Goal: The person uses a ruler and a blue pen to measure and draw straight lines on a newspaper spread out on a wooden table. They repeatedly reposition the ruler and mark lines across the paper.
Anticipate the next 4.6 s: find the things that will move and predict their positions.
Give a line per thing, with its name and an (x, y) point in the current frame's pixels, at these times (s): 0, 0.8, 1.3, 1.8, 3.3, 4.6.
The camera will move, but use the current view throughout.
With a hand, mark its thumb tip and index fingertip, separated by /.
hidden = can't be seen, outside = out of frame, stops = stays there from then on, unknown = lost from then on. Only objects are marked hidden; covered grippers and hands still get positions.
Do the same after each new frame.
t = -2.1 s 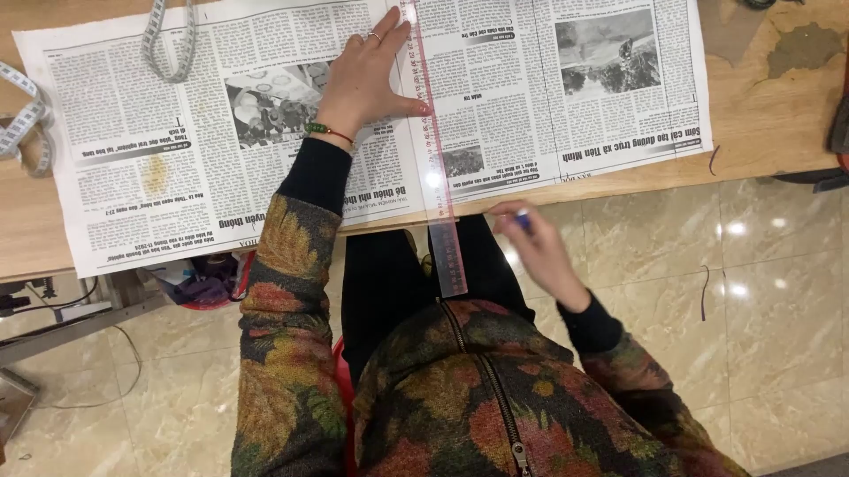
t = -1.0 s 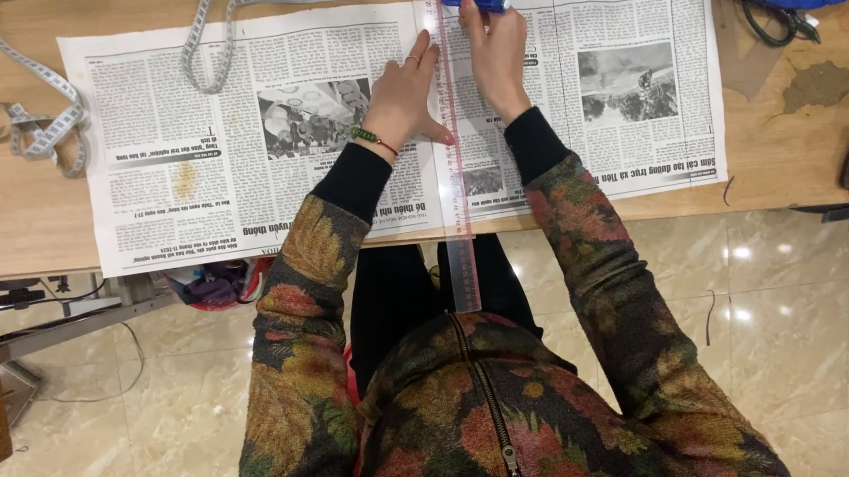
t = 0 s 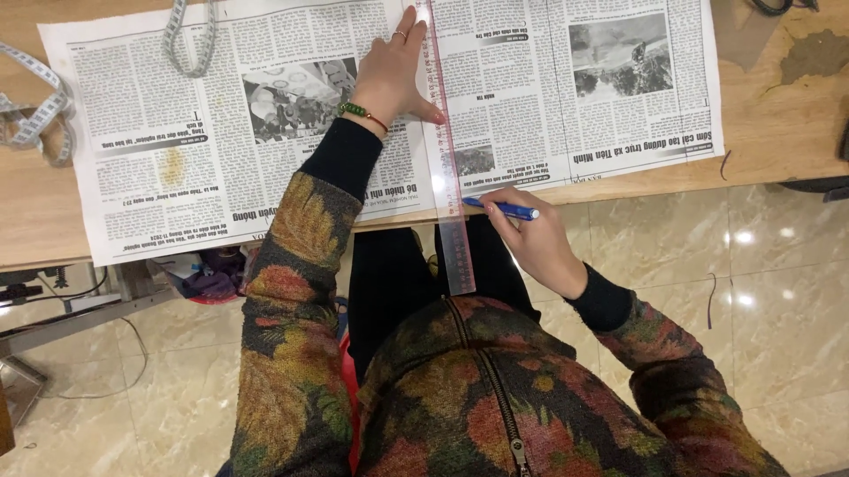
clear ruler with red markings: (435, 109) (434, 106) (434, 106) (430, 97) (431, 77) (431, 77)
blue pen: (501, 208) (528, 152) (530, 149) (519, 141) (518, 150) (511, 127)
left hand: (444, 125)/(421, 21) (448, 121)/(423, 19) (446, 119)/(422, 17) (438, 139)/(431, 88) (438, 145)/(415, 91) (444, 143)/(421, 97)
right hand: (490, 207)/(481, 203) (514, 162)/(508, 156) (519, 158)/(510, 149) (496, 160)/(496, 144) (497, 166)/(494, 152) (528, 143)/(508, 114)

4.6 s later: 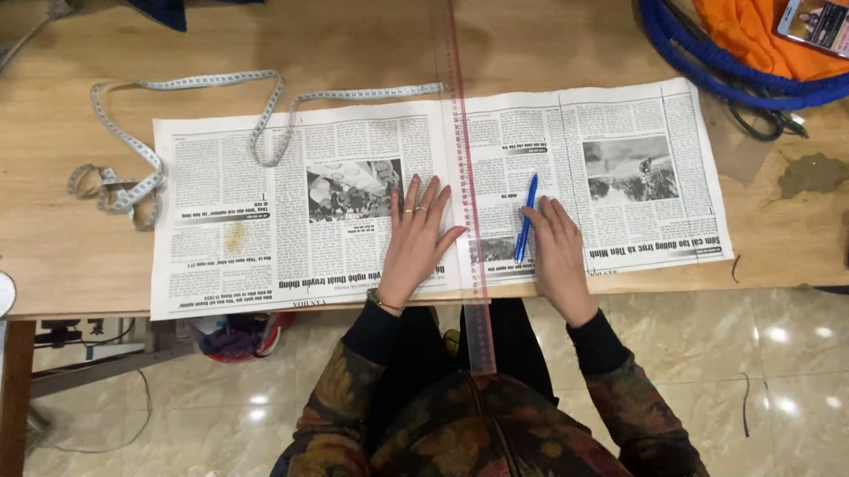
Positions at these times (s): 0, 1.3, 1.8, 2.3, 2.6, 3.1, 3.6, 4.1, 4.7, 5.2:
clear ruler with red markings: (460, 172) (460, 172) (460, 172) (460, 172) (460, 172) (460, 172) (371, 192) (330, 190) (295, 204) (307, 201)
blue pen: (527, 219) (526, 219) (526, 219) (526, 219) (525, 216) (524, 281) (407, 341) (417, 342) (357, 343) (344, 342)
white measuring tape: (146, 172) (146, 172) (146, 172) (146, 172) (146, 172) (146, 172) (146, 172) (124, 168) (96, 192) (96, 192)
left hand: (467, 229)/(449, 190) (165, 434)/(191, 416) unknown

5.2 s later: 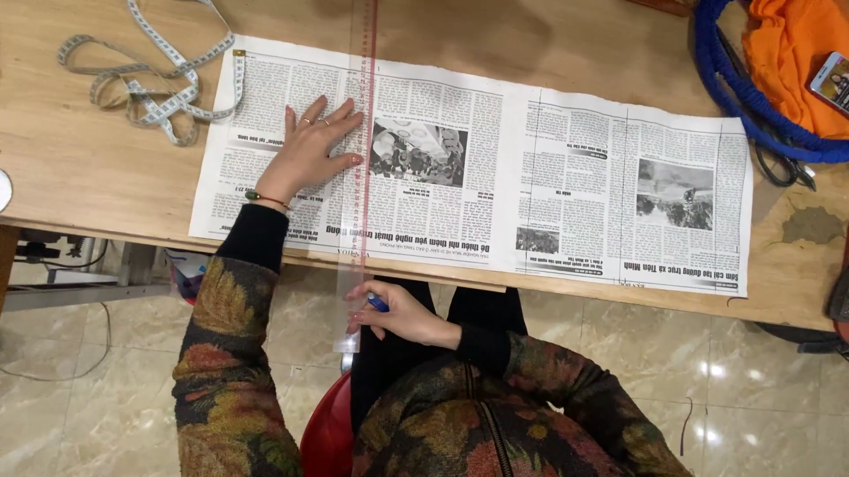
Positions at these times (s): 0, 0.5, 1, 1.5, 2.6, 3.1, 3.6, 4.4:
blue pen: (377, 302) (372, 301) (364, 300) (360, 301) (420, 288) (445, 153) (409, 65) (382, 225)
left hand: (362, 160)/(364, 117) (358, 182)/(367, 114) (351, 180)/(362, 112) (350, 179)/(363, 113) (347, 188)/(364, 114) stops
right hand: (355, 317)/(350, 300) (351, 314)/(346, 305) (341, 311)/(338, 304) (338, 312)/(332, 303) (397, 288)/(381, 283) (441, 140)/(418, 150) (410, 63)/(406, 57) (378, 221)/(369, 226)

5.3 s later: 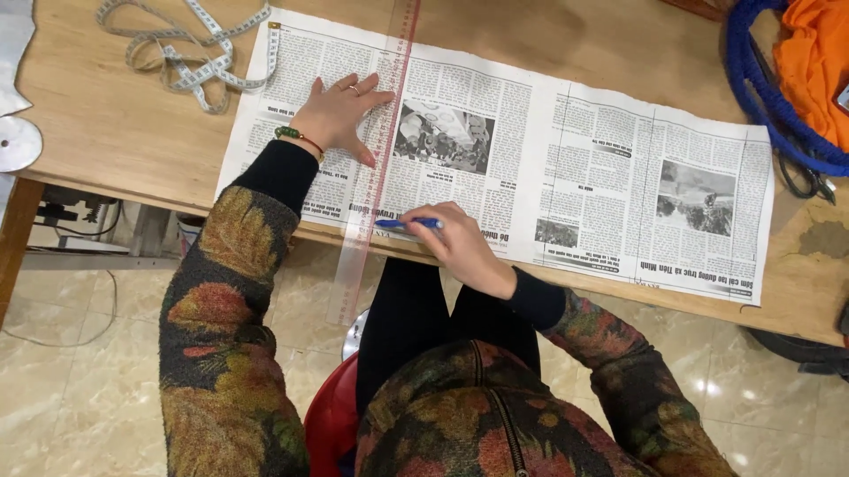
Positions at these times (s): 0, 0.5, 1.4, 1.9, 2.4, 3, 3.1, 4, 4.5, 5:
clear ruler with red markings: (382, 136) (383, 133) (468, 129) (394, 107) (689, 199) (769, 297) (733, 298) (740, 344) (741, 344) (726, 347)
blue pen: (406, 223) (403, 243) (596, 191) (602, 254) (650, 269) (743, 356) (716, 372) (728, 407) (734, 392) (772, 387)
newspaper sheet: (504, 159) (504, 159) (504, 159) (504, 159) (504, 159) (502, 161) (505, 167) (530, 165) stops
left hand: (370, 168)/(392, 93) (369, 169)/(393, 93) (586, 391)/(594, 385) (361, 281)/(358, 291) (563, 335)/(561, 326) (576, 268)/(572, 234) (580, 271)/(572, 237) (715, 253)/(724, 214) (715, 258)/(719, 217) (717, 262)/(720, 217)
right hand: (413, 220)/(401, 216) (411, 229)/(403, 230) (541, 205)/(547, 166) (553, 253)/(561, 226) (623, 248)/(668, 198) (716, 329)/(721, 310) (693, 347)/(690, 335) (715, 389)/(707, 371) (717, 373)/(719, 352) (758, 368)/(753, 348)

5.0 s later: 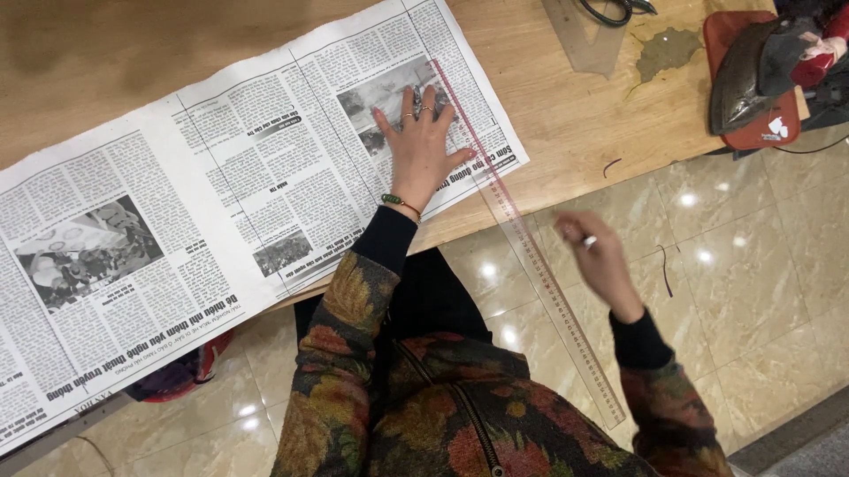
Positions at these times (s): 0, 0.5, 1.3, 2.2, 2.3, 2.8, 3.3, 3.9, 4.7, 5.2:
clear ruler with red markings: (517, 238) (516, 236) (513, 242) (548, 233) (548, 234) (548, 230) (548, 229) (546, 235) (550, 235) (543, 223)
blue pen: (585, 240) (472, 25) (506, 27) (553, 235) (554, 236) (551, 232) (551, 232) (563, 113) (598, 113) (564, 265)
left hand: (477, 152)/(450, 105) (480, 158)/(451, 100) (479, 156)/(450, 102) (513, 225)/(513, 172) (511, 225)/(508, 175) (512, 225)/(507, 170) (513, 225)/(508, 170) (508, 224)/(507, 172) (509, 223)/(508, 172) (531, 227)/(506, 165)
right hand: (565, 230)/(553, 212) (455, 24)/(457, 31) (482, 41)/(484, 59) (541, 254)/(548, 213) (542, 256)/(549, 213) (541, 250)/(549, 209) (539, 251)/(547, 210) (558, 105)/(535, 120) (583, 110)/(570, 123) (548, 264)/(562, 223)

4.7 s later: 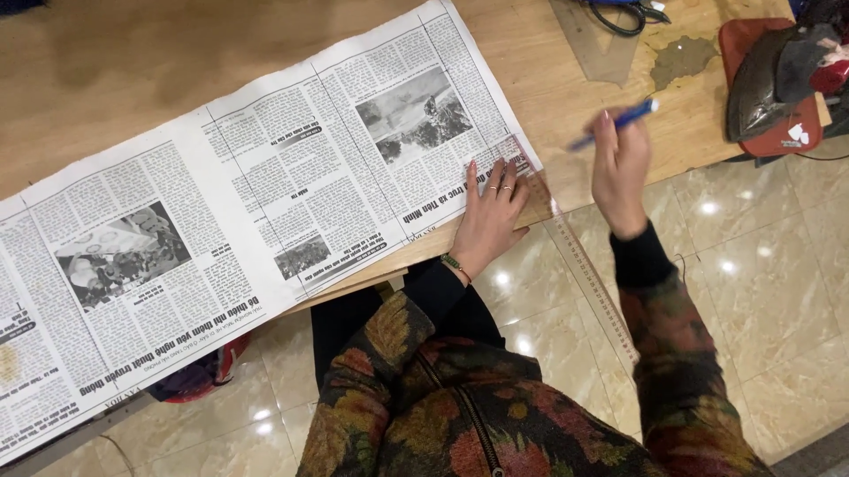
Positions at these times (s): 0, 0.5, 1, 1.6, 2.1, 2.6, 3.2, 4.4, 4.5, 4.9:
clear ruler with red markings: (565, 245) (559, 233) (492, 137) (494, 142) stops
blue pen: (613, 125) (580, 275) (499, 142) (569, 216) (568, 218) (568, 216) (571, 215) (564, 220) stops
left hand: (524, 233)/(523, 183) (546, 237)/(521, 176) (467, 113)/(423, 76) (469, 107)/(420, 56) (467, 99)/(430, 54) (470, 105)/(429, 54) (472, 105)/(430, 54) (476, 97)/(438, 46) stops
right hand: (597, 122)/(584, 134) (564, 274)/(578, 232) (479, 154)/(483, 108) (542, 218)/(548, 189) stops

